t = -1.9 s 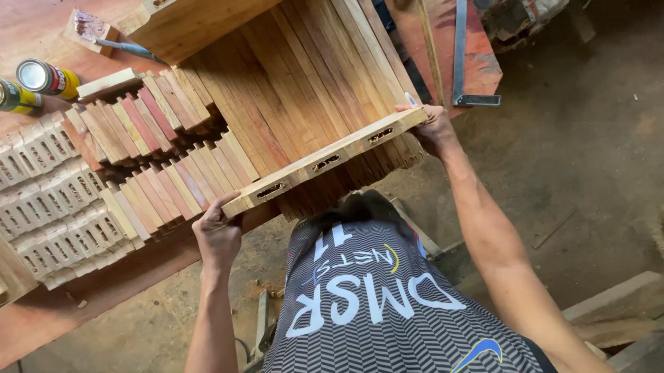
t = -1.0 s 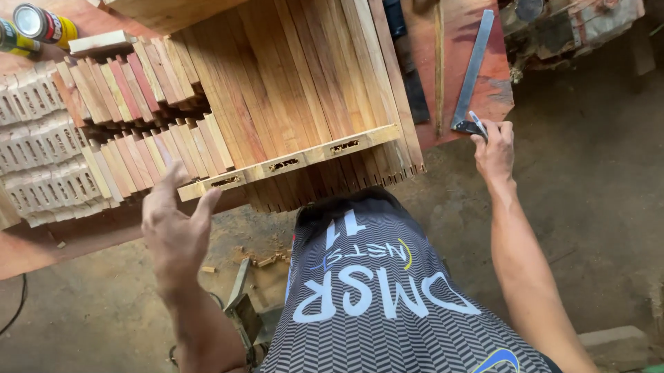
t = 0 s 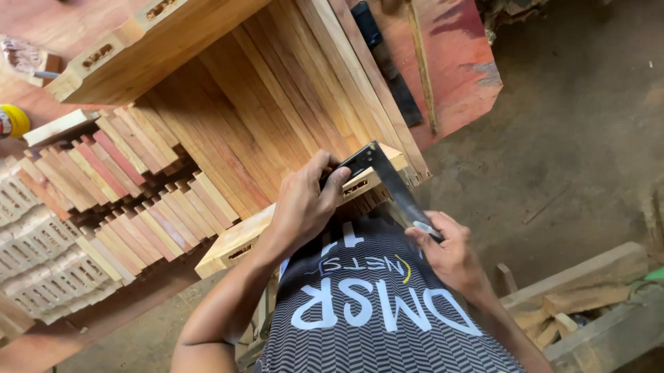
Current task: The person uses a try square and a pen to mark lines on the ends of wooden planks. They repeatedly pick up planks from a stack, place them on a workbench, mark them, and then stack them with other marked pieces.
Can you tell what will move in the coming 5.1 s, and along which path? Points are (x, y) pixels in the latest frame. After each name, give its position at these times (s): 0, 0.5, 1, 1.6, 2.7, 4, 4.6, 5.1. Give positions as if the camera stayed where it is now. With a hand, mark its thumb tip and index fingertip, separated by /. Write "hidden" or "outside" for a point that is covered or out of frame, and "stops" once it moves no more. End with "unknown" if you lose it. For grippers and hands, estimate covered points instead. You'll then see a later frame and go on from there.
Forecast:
mortised wooden plank with wavy edge: (296, 214) (299, 200) (301, 194) (304, 192) (304, 189) (308, 188) stops
steel try square with black handle: (388, 178) (387, 157) (395, 149) (402, 135) (402, 132) (404, 139) stops
white marker pen: (425, 228) (416, 216) (417, 202) (458, 188) (433, 177) (437, 172) stops
left hand: (347, 172)/(342, 175) (363, 167)/(360, 145) (369, 160)/(370, 142) stops
right hand: (408, 229)/(411, 230) (409, 215)/(405, 207) (410, 195)/(406, 193) (437, 183)/(438, 178) (419, 171)/(417, 167) (423, 165)/(417, 161) stops

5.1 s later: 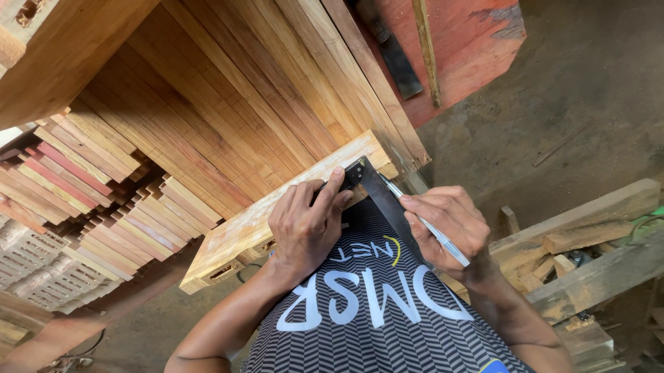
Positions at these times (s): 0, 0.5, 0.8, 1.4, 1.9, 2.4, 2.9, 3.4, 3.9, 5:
mortised wooden plank with wavy edge: (280, 211) (279, 215) (279, 216) (277, 235) (290, 294) (296, 273) (297, 236) (295, 220) (288, 229) (279, 183)
steel try square with black handle: (382, 197) (382, 199) (382, 200) (384, 206) (541, 241) (527, 188) (493, 240) (474, 259) (400, 213) (353, 155)
white marker pen: (426, 222) (429, 234) (431, 225) (480, 274) (535, 300) (552, 273) (513, 306) (488, 266) (430, 224) (449, 156)
left hand: (350, 190)/(342, 171) (349, 192)/(342, 173) (350, 192)/(342, 174) (345, 204)/(330, 181) (474, 297)/(491, 289) (277, 255)/(281, 245) (293, 219)/(280, 201) (295, 200)/(273, 189) (385, 219)/(381, 212) (323, 147)/(316, 122)
right hand: (407, 210)/(401, 205) (408, 221)/(401, 215) (411, 213)/(405, 206) (460, 260)/(445, 256) (505, 287)/(497, 274) (523, 248)/(528, 253) (492, 284)/(499, 280) (464, 261)/(473, 250) (410, 218)/(409, 221) (445, 149)/(438, 142)

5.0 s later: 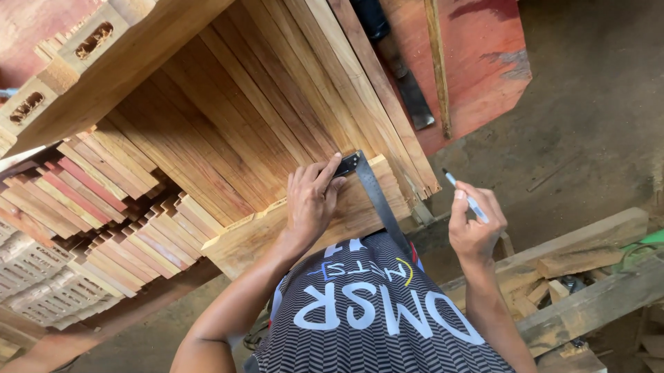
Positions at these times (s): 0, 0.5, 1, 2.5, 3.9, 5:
mortised wooden plank with wavy edge: (301, 216) (303, 214) (305, 215) (305, 214) (305, 216) (308, 257)
steel try square with black handle: (373, 191) (375, 190) (376, 190) (378, 188) (379, 189) (524, 187)
white marker pen: (467, 198) (431, 205) (416, 203) (408, 200) (415, 212) (477, 224)
left hand: (345, 182)/(340, 158) (343, 182)/(342, 158) (339, 180)/(338, 161) (343, 180)/(341, 162) (343, 179)/(339, 161) (273, 260)/(233, 281)
right hand: (464, 191)/(457, 184) (425, 205)/(425, 196) (412, 204)/(412, 199) (403, 203)/(402, 198) (409, 212)/(406, 206) (454, 223)/(470, 216)

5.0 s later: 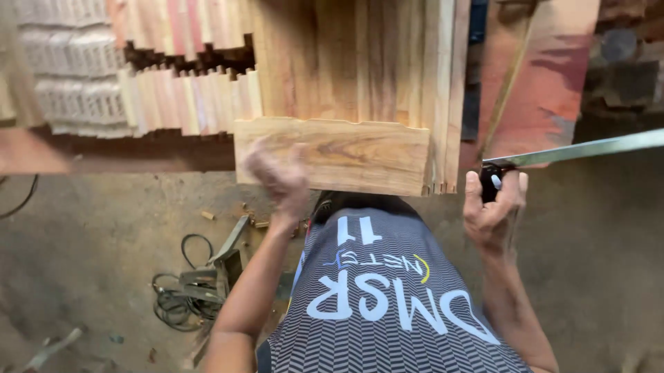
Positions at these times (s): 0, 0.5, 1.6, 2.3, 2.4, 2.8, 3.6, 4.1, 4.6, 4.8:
mortised wooden plank with wavy edge: (332, 156) (327, 164) (361, 151) (362, 144) (365, 147) (365, 143) (369, 176) (378, 181) (385, 178) (386, 178)
steel try square with black handle: (555, 154) (557, 157) outside (611, 212) (613, 212) (648, 208) (470, 121) (473, 110) (479, 107) (478, 107)
white marker pen: (496, 182) (478, 209) (567, 244) (537, 236) (537, 239) (611, 276) (502, 204) (488, 192) (497, 190) (496, 191)
left hand: (303, 139)/(264, 132) (234, 171)/(240, 173) (431, 160)/(464, 134) (445, 179)/(452, 119) (416, 185)/(427, 107) (369, 181)/(359, 114) (385, 189)/(377, 164) (444, 201)/(484, 171) (451, 198)/(484, 171) (452, 199)/(486, 172)
right hand: (477, 173)/(493, 175) (450, 200)/(468, 195) (549, 230)/(554, 229) (515, 227)/(528, 224) (519, 227)/(530, 226) (608, 255)/(592, 241) (473, 190)/(474, 188) (459, 180)/(457, 181) (471, 177)/(465, 177) (471, 177)/(464, 177)

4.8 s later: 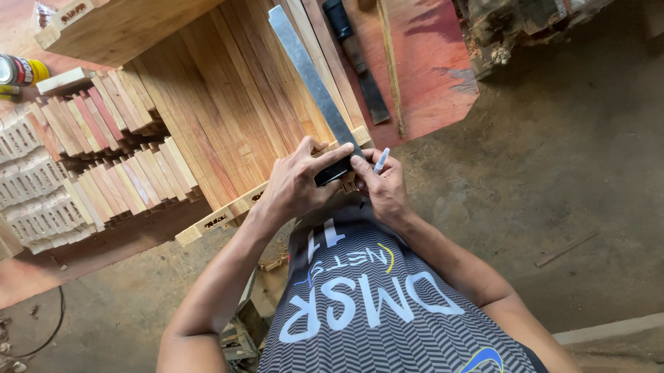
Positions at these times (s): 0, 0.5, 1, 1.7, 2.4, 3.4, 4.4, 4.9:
mortised wooden plank with wavy edge: (272, 188) (272, 189) (272, 188) (272, 187) (272, 189) (273, 187) (278, 180) (287, 162)
steel try square with black handle: (322, 96) (322, 96) (322, 94) (322, 94) (320, 98) (317, 101) (311, 104) (503, 80)
white marker pen: (381, 161) (381, 161) (381, 160) (381, 159) (405, 163) (379, 173) (362, 158) (479, 163)
left hand: (340, 184)/(352, 149) (340, 182)/(352, 148) (339, 183)/(352, 148) (340, 182)/(352, 147) (337, 180)/(350, 149) (335, 180)/(346, 154) (335, 183)/(341, 145) (222, 198)/(230, 184)
right hand: (352, 158)/(349, 160) (353, 157)/(350, 159) (353, 159)/(350, 161) (353, 158)/(350, 160) (397, 163)/(391, 154) (373, 178)/(370, 168) (347, 159)/(355, 176) (476, 139)/(477, 155)

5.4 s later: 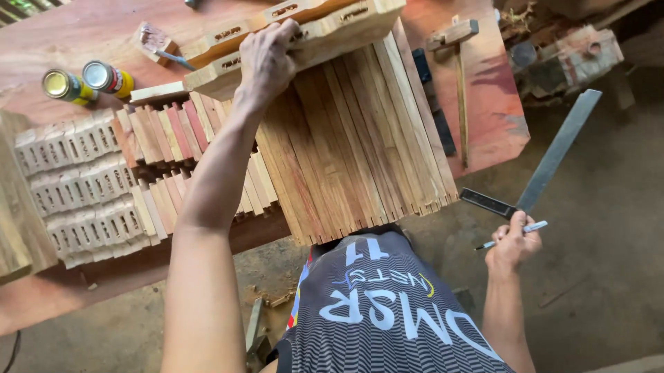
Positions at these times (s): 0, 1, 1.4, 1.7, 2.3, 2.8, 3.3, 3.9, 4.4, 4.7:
mortised wooden plank with wavy edge: (296, 47) (313, 41) stops
steel try square with black handle: (550, 166) (421, 161) (300, 183) (256, 187) (165, 210) (149, 209) (150, 201) (110, 216) (208, 209) (364, 208)
white marker pen: (516, 233) (441, 226) (350, 217) (304, 223) (213, 260) (195, 265) (194, 265) (164, 272) (255, 284) (375, 295)
mortised wooden plank with wavy edge: hidden outside outside outside outside outside outside outside outside (195, 237)
left hand: (292, 43)/(293, 37) (241, 152)/(230, 144) (142, 325)/(134, 323) (16, 342)/(20, 338) outside outside unknown
right hand: (520, 213)/(518, 222) (431, 207)/(427, 211) (335, 212)/(333, 215) (288, 219)/(287, 221) (196, 249)/(201, 249) (179, 251)/(187, 253) (179, 246)/(184, 252) (147, 260)/(154, 262) (240, 266)/(243, 268) (370, 274)/(364, 269)

